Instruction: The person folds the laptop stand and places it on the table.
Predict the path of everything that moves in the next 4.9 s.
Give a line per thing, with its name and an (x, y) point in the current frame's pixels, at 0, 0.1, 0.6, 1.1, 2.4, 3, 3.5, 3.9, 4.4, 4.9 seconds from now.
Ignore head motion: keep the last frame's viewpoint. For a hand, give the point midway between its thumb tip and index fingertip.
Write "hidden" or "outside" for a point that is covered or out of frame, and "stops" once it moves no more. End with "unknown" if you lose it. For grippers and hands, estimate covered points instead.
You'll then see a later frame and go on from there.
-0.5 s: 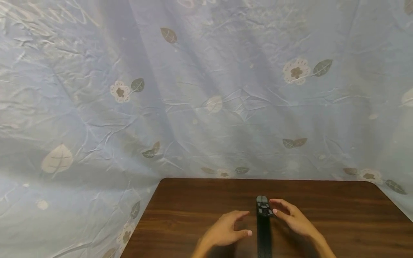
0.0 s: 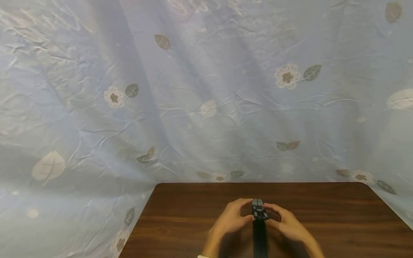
left hand: (246, 205) (248, 204) (249, 206) (249, 207) (248, 203) (248, 201) (247, 204) (247, 209) (246, 217) (248, 223)
right hand: (255, 208) (254, 209) (252, 208) (253, 207) (253, 203) (254, 201) (254, 204) (253, 209) (253, 219) (254, 225)

